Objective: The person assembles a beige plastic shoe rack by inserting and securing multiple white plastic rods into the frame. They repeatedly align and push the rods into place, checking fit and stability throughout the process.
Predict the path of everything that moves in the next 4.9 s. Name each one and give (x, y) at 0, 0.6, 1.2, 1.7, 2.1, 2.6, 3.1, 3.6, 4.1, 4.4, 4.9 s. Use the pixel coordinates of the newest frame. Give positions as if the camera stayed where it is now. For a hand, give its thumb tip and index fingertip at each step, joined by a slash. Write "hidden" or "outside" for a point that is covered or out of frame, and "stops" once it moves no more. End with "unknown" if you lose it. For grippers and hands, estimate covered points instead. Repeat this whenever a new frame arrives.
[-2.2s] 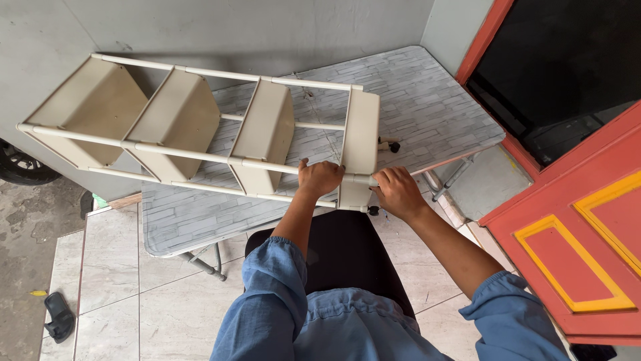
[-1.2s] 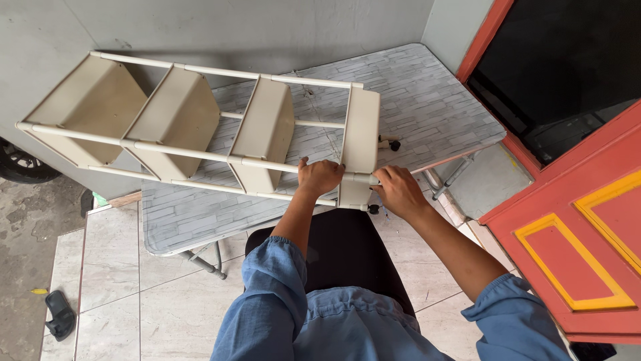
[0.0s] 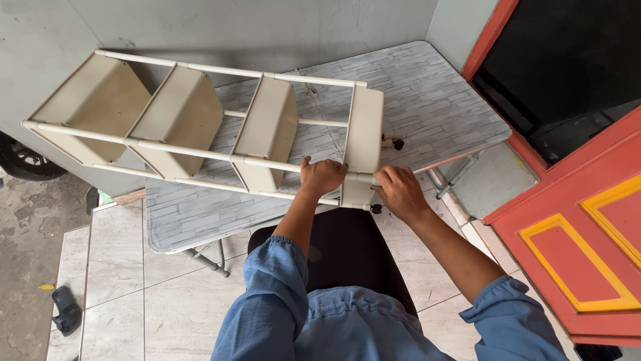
black caster wheel with beige stem: (381, 180) (384, 181) (381, 182) (386, 182) (394, 184) (414, 184) (410, 161) (409, 150) stops
left hand: (342, 166)/(342, 174) (342, 167)/(342, 175) (342, 168)/(342, 175) (341, 168)/(342, 175) (342, 168)/(341, 179) (357, 156)/(345, 133) (369, 153)/(359, 131) (367, 157)/(358, 135) (354, 154)/(350, 131) (285, 166)/(264, 145) (254, 170)/(242, 167)
right hand: (372, 189)/(374, 176) (374, 188)/(377, 176) (377, 189)/(377, 178) (389, 181)/(386, 181) (391, 191)/(394, 180) (416, 177)/(412, 176) (411, 158)/(408, 160) (405, 162)/(405, 157) (379, 208)/(374, 203) (370, 211)/(372, 199) (362, 211)/(372, 189)

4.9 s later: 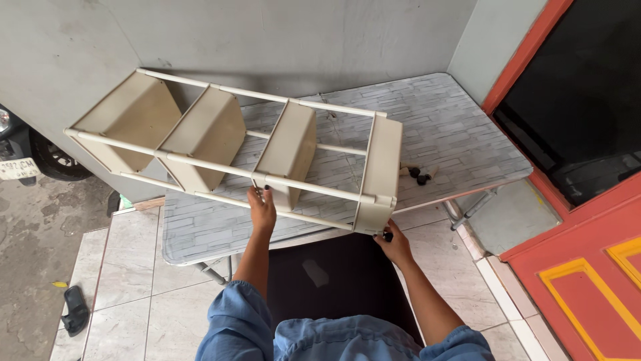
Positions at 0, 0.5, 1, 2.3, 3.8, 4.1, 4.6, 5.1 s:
beige four-tier plastic rack: (243, 147) (239, 153) (228, 154) (232, 147) stops
black caster wheel with beige stem: (386, 236) (392, 244) (395, 243) (411, 203) (405, 197) (406, 197) (402, 195) hidden
left hand: (269, 187)/(258, 183) (257, 171)/(253, 169) (259, 150)/(241, 136) (278, 139)/(255, 128) (377, 168)/(353, 188) (370, 169)/(357, 187) stops
right hand: (374, 235)/(386, 213) (382, 243)/(390, 218) (380, 238)/(391, 214) (394, 202)/(407, 183) (397, 201)/(397, 186) (400, 202)/(405, 182) (396, 200)/(402, 184) (407, 198)/(412, 193)

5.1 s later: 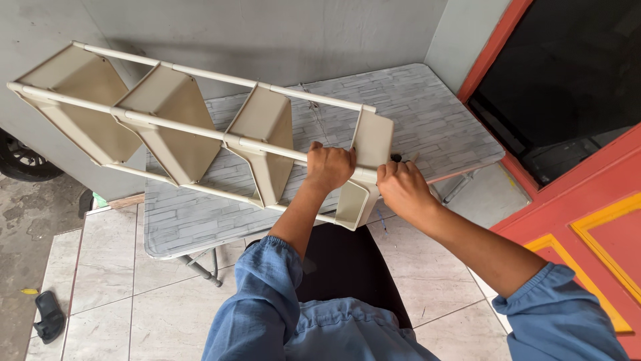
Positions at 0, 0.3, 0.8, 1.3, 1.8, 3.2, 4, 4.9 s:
right hand: (387, 183)/(392, 178) (380, 186)/(391, 177) (379, 185)/(383, 166) (377, 183)/(384, 178) (376, 187)/(391, 177) (377, 183)/(387, 175) (377, 185)/(383, 173) (376, 184)/(383, 170)

